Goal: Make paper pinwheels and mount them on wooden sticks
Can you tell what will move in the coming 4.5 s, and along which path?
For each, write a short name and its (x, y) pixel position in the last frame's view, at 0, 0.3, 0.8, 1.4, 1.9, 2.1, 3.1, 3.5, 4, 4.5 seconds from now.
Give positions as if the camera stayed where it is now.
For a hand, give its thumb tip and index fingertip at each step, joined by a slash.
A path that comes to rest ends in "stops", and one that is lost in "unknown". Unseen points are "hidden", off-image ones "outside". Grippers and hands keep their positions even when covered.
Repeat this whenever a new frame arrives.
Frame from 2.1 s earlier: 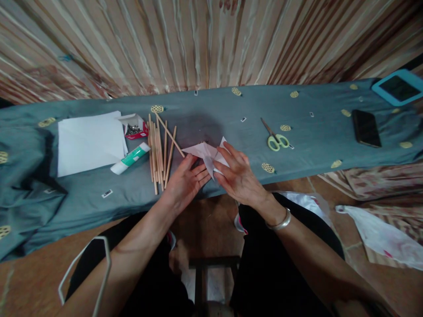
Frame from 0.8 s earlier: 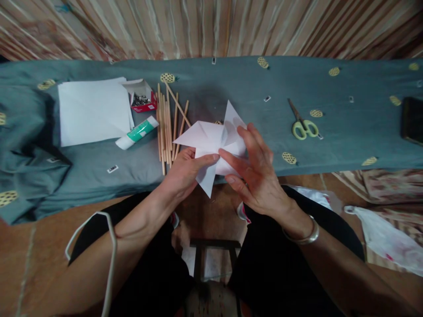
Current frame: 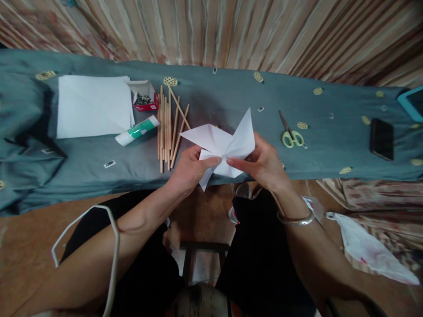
white paper pinwheel: (223, 153) (222, 155) (220, 150) (216, 143) (217, 145) (217, 146) (220, 147) (220, 150) (219, 160) (88, 88)
left hand: (226, 159)/(221, 151) (225, 160)/(222, 152) (224, 156)/(218, 151) (221, 150)/(214, 145) (221, 152)/(214, 147) (220, 152)/(213, 147) (223, 153)/(217, 145) (222, 156)/(217, 148) (220, 165)/(215, 158) (81, 87)/(71, 87)
right hand: (226, 160)/(233, 134) (224, 160)/(231, 142) (231, 152)/(248, 122) (224, 160)/(230, 136) stops

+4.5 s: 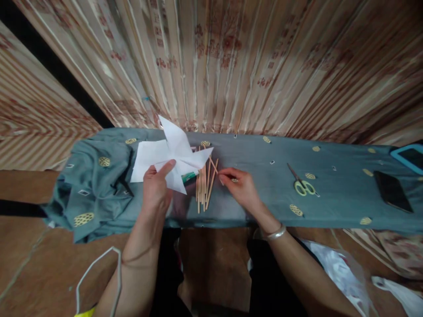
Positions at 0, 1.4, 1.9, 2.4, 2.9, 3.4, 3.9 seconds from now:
white paper pinwheel: (180, 159) (158, 152) (178, 152) (230, 165) (232, 165) (235, 164) (239, 167)
metal thumbtack: hidden hidden hidden hidden (254, 183) (265, 178) hidden
left hand: (179, 160)/(170, 159) (157, 155)/(150, 154) (177, 154)/(169, 155) (231, 168)/(225, 165) (234, 167)/(228, 164) (236, 168)/(231, 164) (240, 170)/(234, 167)

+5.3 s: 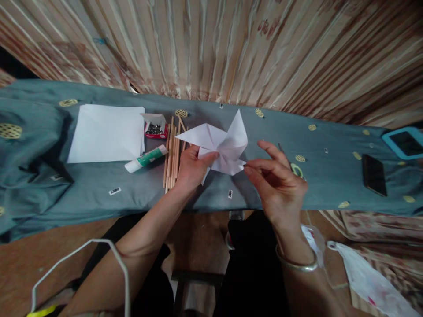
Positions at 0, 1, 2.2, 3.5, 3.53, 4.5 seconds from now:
metal thumbtack: (244, 165) (221, 159) stops
left hand: (218, 154)/(216, 149) (219, 160)/(221, 158) (220, 161)/(223, 156) (220, 163)/(221, 159) (220, 162)/(221, 159) (225, 162)/(221, 155)
right hand: (247, 169)/(247, 166) (225, 162)/(224, 163) (226, 163)/(225, 162) (226, 162)/(227, 162) (226, 162)/(227, 161) (224, 161)/(249, 136)

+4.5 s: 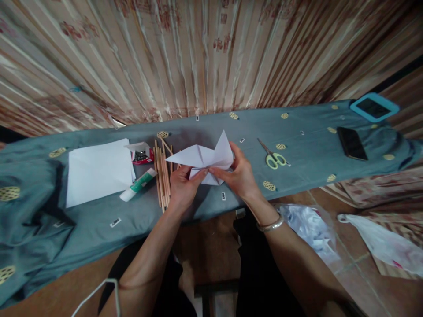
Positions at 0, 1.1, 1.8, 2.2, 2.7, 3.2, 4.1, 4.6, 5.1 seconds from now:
right hand: (208, 169)/(226, 141) (210, 170)/(217, 148) (211, 171)/(216, 153) (209, 169)/(216, 156) stops

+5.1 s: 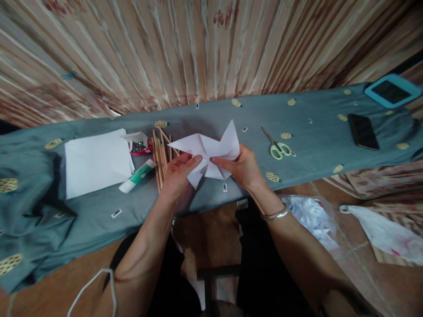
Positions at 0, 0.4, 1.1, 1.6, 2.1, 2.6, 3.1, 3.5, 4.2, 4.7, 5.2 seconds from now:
white paper pinwheel: (209, 157) (216, 156) (219, 156) (222, 155) (228, 155) (245, 164) (231, 184) (223, 201) (227, 213) (229, 223) (233, 212)
wooden stick: (167, 139) (167, 139) (176, 151) (180, 145) (187, 144) (201, 174) (204, 196) (216, 183) (215, 196) (220, 205) (220, 205)
metal thumbtack: (210, 159) (217, 158) (220, 158) (223, 158) (229, 158) (247, 169) (234, 188) (226, 203) hidden hidden hidden
left hand: (204, 156)/(200, 156) (176, 149)/(190, 155) (180, 158)/(185, 152) (182, 157)/(188, 155) (186, 154)/(192, 148) (199, 185)/(198, 174) (205, 201)/(204, 197) (211, 203)/(211, 190) (216, 201)/(220, 199) (217, 206)/(220, 206) (217, 209)/(218, 205)
right hand: (210, 160)/(217, 147) (217, 159)/(224, 146) (220, 158)/(226, 144) (223, 157)/(228, 144) (231, 157)/(235, 143) (248, 171)/(248, 149) (235, 190)/(234, 149) (226, 206)/(217, 174) (236, 209)/(243, 166) (242, 218)/(251, 178) (237, 210)/(240, 172)

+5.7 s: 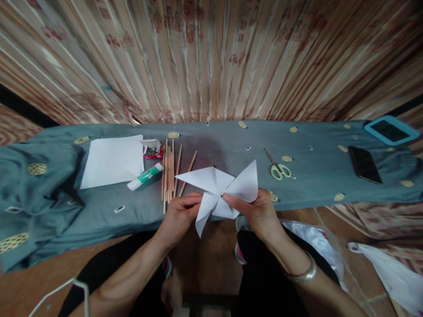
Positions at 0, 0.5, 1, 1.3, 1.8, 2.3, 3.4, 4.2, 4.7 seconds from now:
white paper pinwheel: (221, 193) (222, 192) (219, 191) (215, 192) (212, 193) (212, 193) (211, 192) (211, 190) (223, 194)
metal thumbtack: (222, 195) (222, 194) (220, 193) (216, 195) (213, 197) (212, 197) (213, 194) (212, 193) (225, 196)
left hand: (215, 205)/(215, 201) (216, 205)/(215, 199) (200, 188)/(212, 200) (219, 204)/(216, 197) (215, 198)/(211, 198) (214, 198)/(211, 199) (208, 193)/(215, 199) (218, 203)/(214, 196) (201, 198)/(214, 212)
right hand: (222, 196)/(223, 197) (223, 194)/(225, 199) (221, 195)/(222, 194) (218, 196)/(217, 193) (216, 197)/(214, 193) (213, 199)/(213, 195) (215, 195)/(214, 193) (214, 192)/(214, 195) (224, 198)/(226, 197)

